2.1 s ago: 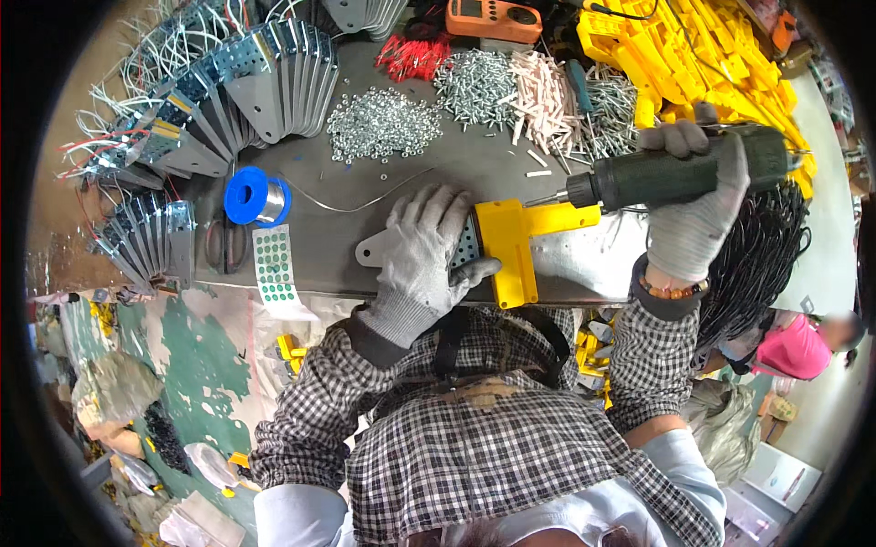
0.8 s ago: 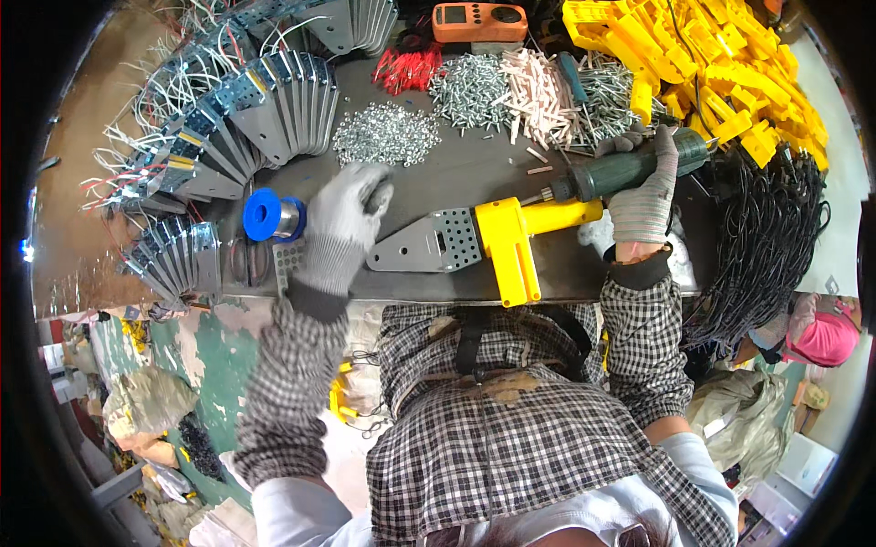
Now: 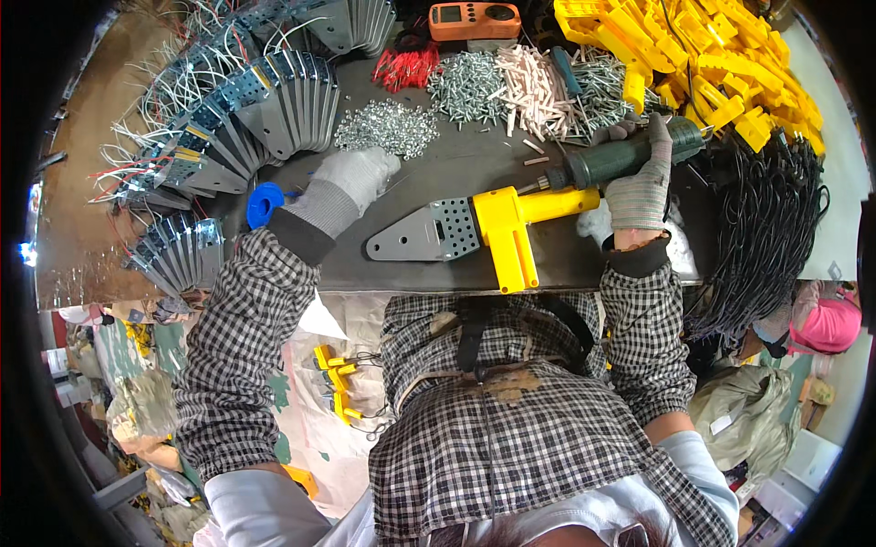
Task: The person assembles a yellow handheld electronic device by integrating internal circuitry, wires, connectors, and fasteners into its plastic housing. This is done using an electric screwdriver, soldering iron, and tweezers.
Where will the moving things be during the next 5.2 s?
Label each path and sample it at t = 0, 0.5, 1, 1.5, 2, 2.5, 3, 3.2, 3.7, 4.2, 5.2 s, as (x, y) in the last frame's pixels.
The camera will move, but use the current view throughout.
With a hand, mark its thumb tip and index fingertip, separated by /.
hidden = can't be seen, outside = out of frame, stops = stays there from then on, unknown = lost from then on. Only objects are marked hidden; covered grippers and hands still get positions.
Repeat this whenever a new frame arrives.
dark green electric screwdriver: (621, 157) (620, 162) (625, 165) (628, 169) (628, 169) (628, 170) (628, 171) (630, 172) (652, 180) (655, 199) (637, 201)
left hand: (377, 180)/(380, 179) (456, 222)/(451, 209) (457, 218)/(451, 206) (458, 216)/(454, 205) (455, 218)/(456, 201) (456, 216)/(455, 204) (479, 236)/(461, 210) (476, 237)/(464, 211) (388, 165)/(395, 158) (395, 151)/(394, 150) (464, 239)/(455, 233)
right hand: (657, 119)/(640, 121) (655, 122)/(641, 124) (659, 126)/(646, 130) (663, 131)/(648, 141) (664, 132)/(647, 135) (666, 132)/(648, 139) (664, 135)/(650, 139) (665, 137)/(653, 143) (694, 147)/(672, 142) (689, 169)/(672, 164) (673, 173)/(658, 173)

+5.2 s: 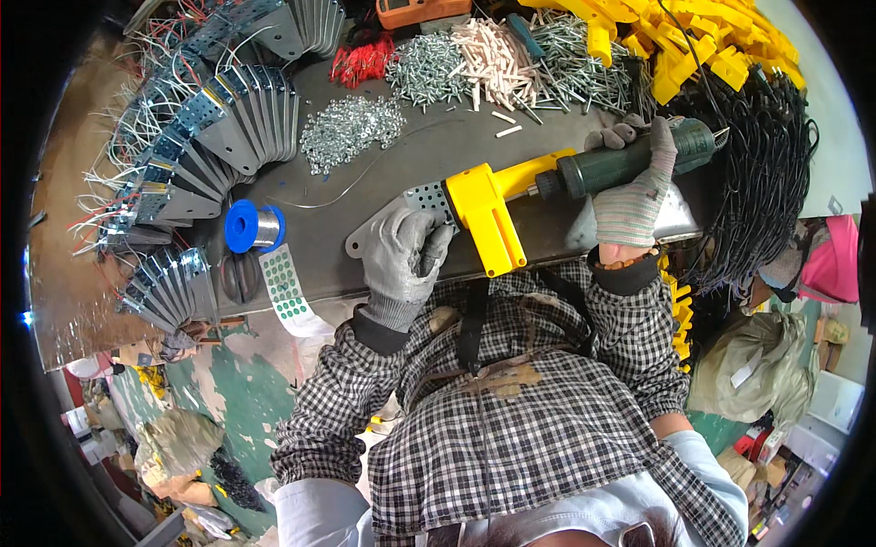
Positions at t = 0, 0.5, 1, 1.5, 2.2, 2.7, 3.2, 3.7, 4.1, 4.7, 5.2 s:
yellow-handled tool with metal plate and cord: (472, 202) (471, 204) (472, 203) (470, 204) (470, 204) (432, 228) (428, 230) (388, 174) (353, 175) stops
dark green electric screwdriver: (624, 161) (622, 162) (621, 160) (616, 164) (653, 162) (688, 121) hidden hidden hidden hidden hidden
left hand: (445, 228)/(434, 222) (449, 233)/(436, 227) (446, 233)/(435, 227) (456, 242)/(439, 225) (439, 242)/(441, 219) (398, 265)/(381, 203) (396, 262)/(355, 216) (392, 252)/(368, 219) (265, 308)/(249, 301) (294, 321)/(299, 308) (294, 322)/(281, 311)
right hand: (659, 125)/(642, 129) (665, 131)/(642, 127) (664, 130)/(642, 127) (663, 132)/(642, 135) (660, 132)/(636, 129) (666, 147)/(689, 139) (634, 79)/(630, 70) outside outside (286, 309)/(279, 298) (305, 234)/(299, 224)

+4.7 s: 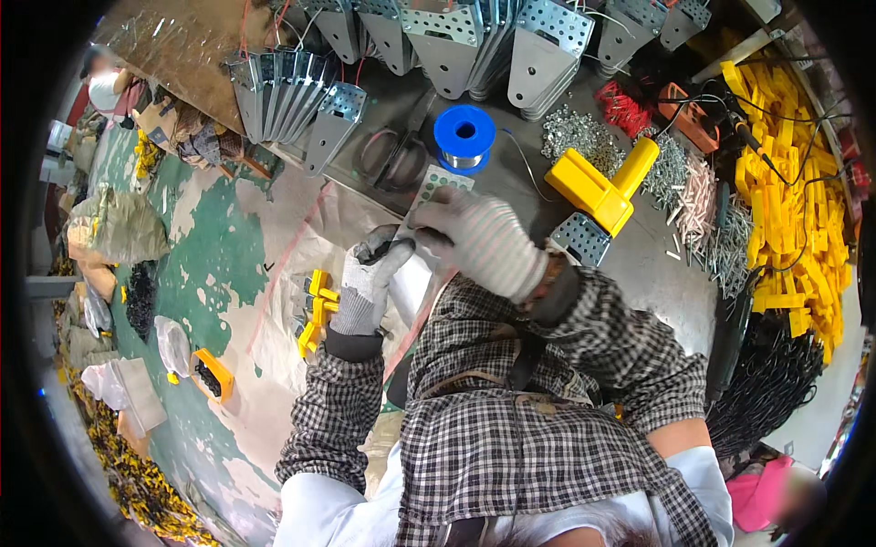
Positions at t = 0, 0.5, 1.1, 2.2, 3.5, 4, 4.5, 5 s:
gray metal heating plate with red wires: hidden hidden hidden hidden hidden (548, 255) (559, 269) (554, 275)
black ring spacer: hidden hidden hidden hidden (740, 155) (678, 334) (652, 306) (641, 305)
left hand: (407, 247)/(413, 237) (399, 245)/(393, 226) (584, 277)/(585, 256) (337, 280)/(321, 251) (633, 309)/(640, 293) (653, 299)/(649, 286) (626, 318)/(655, 280) (625, 318)/(651, 281)
right hand: (428, 236)/(426, 221) (520, 200)/(518, 186) (665, 165)/(658, 149) (408, 366)/(415, 354) (724, 160)/(729, 158) (671, 323)/(679, 316) (660, 320)/(669, 297) (679, 268)/(681, 255)

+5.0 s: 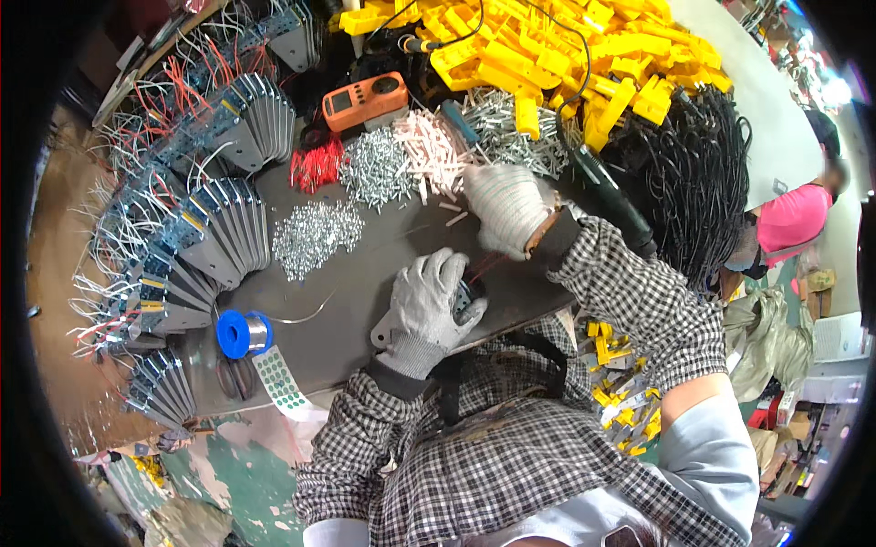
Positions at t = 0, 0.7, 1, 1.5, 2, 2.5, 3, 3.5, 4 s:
black ring spacer: (468, 290) (478, 272) (478, 272) (478, 272) hidden hidden hidden hidden (459, 278)
yellow plastic handle housing: hidden hidden hidden hidden (445, 185) (430, 207) (418, 225) (440, 228) (485, 253)
long silver screws: hidden hidden hidden (492, 178) (510, 178) (473, 185) (456, 208) hidden hidden
left hand: (480, 302)/(464, 257) (494, 137)/(496, 108) (513, 42)/(515, 39) (578, 16)/outside (437, 223)/(445, 194) (440, 247)/(444, 208) (447, 249)/(430, 221) (438, 264)/(452, 216) (475, 302)/(448, 249)
right hand: (492, 207)/(483, 195) (483, 215)/(481, 199) (474, 229)/(467, 204) (500, 188)/(495, 181) (527, 161)/(518, 170) (474, 208)/(475, 194) (458, 210)/(449, 201) (504, 211)/(464, 194) (523, 256)/(507, 234)

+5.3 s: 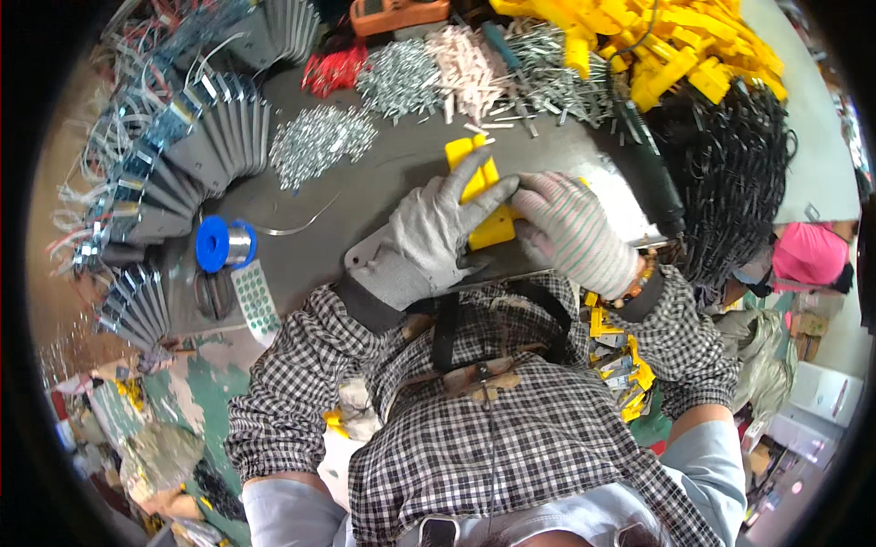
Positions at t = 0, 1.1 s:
dark green electric screwdriver: (647, 170) (610, 151)
gray metal heating plate with red wires: (383, 246) (346, 263)
yellow plastic handle housing: (493, 202) (468, 210)
left hand: (485, 250)/(503, 175) (452, 248)/(466, 164)
right hand: (531, 226)/(516, 198) (645, 119)/(618, 111)

